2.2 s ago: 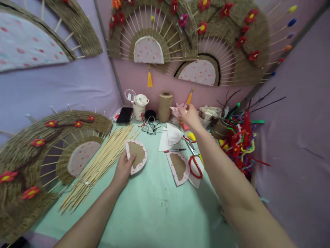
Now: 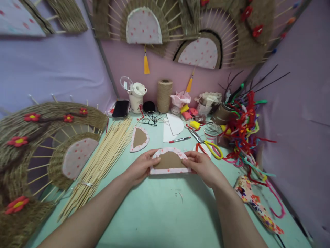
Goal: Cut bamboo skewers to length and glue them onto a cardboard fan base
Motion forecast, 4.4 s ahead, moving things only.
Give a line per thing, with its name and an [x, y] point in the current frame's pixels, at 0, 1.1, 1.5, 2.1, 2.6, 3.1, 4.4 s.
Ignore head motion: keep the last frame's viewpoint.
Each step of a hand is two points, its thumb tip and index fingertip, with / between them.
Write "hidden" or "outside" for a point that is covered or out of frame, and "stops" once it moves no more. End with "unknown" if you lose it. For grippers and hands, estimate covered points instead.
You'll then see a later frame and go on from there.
fabric-edged cardboard semicircle: [170, 161] [165, 179] [162, 178] [163, 166] [140, 142] [152, 153] [152, 153]
bunch of bamboo skewers: [101, 162] [101, 162] [101, 162] [106, 153] [100, 154] [109, 136] [181, 113]
left hand: [162, 157]/[164, 150] [104, 146]/[103, 147] [104, 145]/[104, 146] [104, 144]/[104, 144] [104, 145]/[104, 151] [118, 139]/[117, 145] [179, 131]/[182, 121]
right hand: [180, 160]/[181, 159] [176, 170]/[180, 174] [170, 182]/[167, 169] [165, 174]/[167, 155] [139, 151]/[148, 138] [138, 143]/[134, 137] [158, 145]/[163, 155]

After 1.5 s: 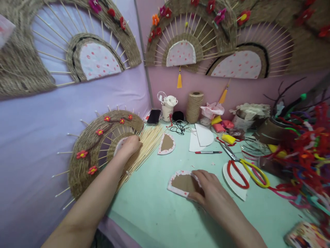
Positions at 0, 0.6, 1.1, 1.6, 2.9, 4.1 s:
fabric-edged cardboard semicircle: [185, 185] [187, 173] [165, 147] [174, 161] stops
bunch of bamboo skewers: [143, 149] [141, 150] [133, 150] [143, 137] [208, 124] [205, 144]
left hand: [140, 143]/[140, 144] [140, 142]/[140, 143] [140, 143]/[139, 148] [152, 139]/[150, 144] [205, 139]/[210, 130] [209, 157]/[210, 158]
right hand: [193, 191]/[191, 177] [189, 182]/[193, 163] [166, 154]/[175, 144] [166, 145]/[164, 140] [184, 148]/[188, 159] [194, 164]/[190, 163]

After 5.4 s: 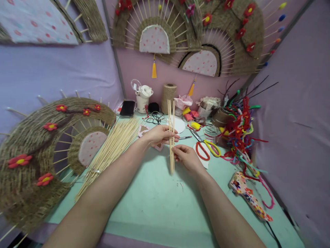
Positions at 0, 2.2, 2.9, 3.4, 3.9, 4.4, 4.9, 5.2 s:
bunch of bamboo skewers: [172, 137] [174, 139] [173, 141] [187, 130] [202, 121] [192, 125] [179, 137] [186, 138]
bunch of bamboo skewers: hidden [107, 146] [102, 140] [112, 79] [170, 127] [174, 130] hidden hidden
left hand: [178, 134]/[176, 133] [121, 134]/[118, 133] [116, 122]/[117, 123] [119, 71]/[117, 65] [178, 142]/[176, 141] [179, 147]/[179, 142] [184, 159]/[183, 157] [186, 161]/[183, 162]
right hand: [171, 147]/[171, 151] [171, 149]/[170, 158] [170, 149]/[169, 159] [180, 142]/[177, 150] [190, 137]/[184, 144] [180, 144]/[171, 139] [171, 152]/[166, 142] [179, 147]/[173, 141]

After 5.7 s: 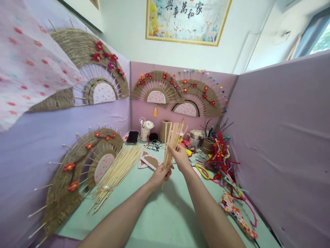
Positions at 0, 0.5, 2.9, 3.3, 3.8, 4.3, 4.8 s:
bunch of bamboo skewers: [170, 150] [166, 149] [142, 146] [141, 147] [159, 158] [163, 153] [166, 150]
left hand: [171, 163]/[173, 168] [168, 161]/[168, 165] [148, 149]/[148, 153] [148, 149]/[147, 154] [164, 161]/[162, 166] [167, 159]/[166, 166] [168, 160]/[171, 166]
right hand: [168, 145]/[167, 146] [173, 139]/[172, 137] [191, 142]/[191, 142] [203, 141]/[207, 144] [181, 142]/[184, 141] [179, 135]/[181, 135] [181, 133]/[183, 133]

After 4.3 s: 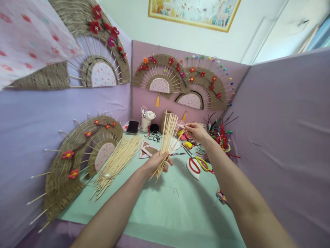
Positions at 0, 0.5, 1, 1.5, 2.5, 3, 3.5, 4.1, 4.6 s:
bunch of bamboo skewers: [166, 143] [169, 141] [178, 143] [177, 144] [178, 146] [169, 144] [168, 141] [174, 147] [174, 147]
left hand: [170, 150]/[168, 156] [172, 151]/[173, 157] [176, 157]/[177, 163] [175, 157]/[178, 163] [175, 157]/[179, 162] [170, 149]/[175, 155] [173, 153]/[172, 155] [177, 161]/[177, 164] [177, 161]/[178, 163]
right hand: [183, 127]/[185, 126] [186, 124]/[188, 125] [192, 107]/[189, 114] [191, 109]/[188, 115] [211, 90]/[211, 96] [168, 183]/[166, 181] [174, 154]/[174, 152] [182, 129]/[181, 132] [197, 113]/[198, 118]

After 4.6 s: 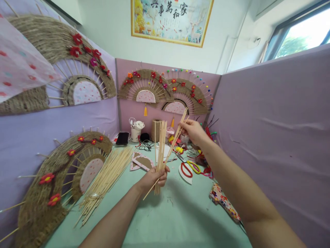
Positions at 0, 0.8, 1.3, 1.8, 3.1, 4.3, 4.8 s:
bunch of bamboo skewers: [161, 156] [157, 156] [163, 161] [164, 161] [159, 159] [168, 160] [157, 161]
left hand: [165, 169]/[168, 171] [163, 162]/[166, 169] [166, 172]/[164, 180] [169, 173]/[166, 181] [164, 163]/[166, 168] [168, 168]/[175, 168] [162, 162]/[166, 165]
right hand: [179, 121]/[181, 125] [155, 186]/[156, 187] [174, 121]/[174, 124] [171, 131]/[175, 134] [161, 171]/[158, 171] [183, 126]/[187, 128] [180, 178]/[176, 182]

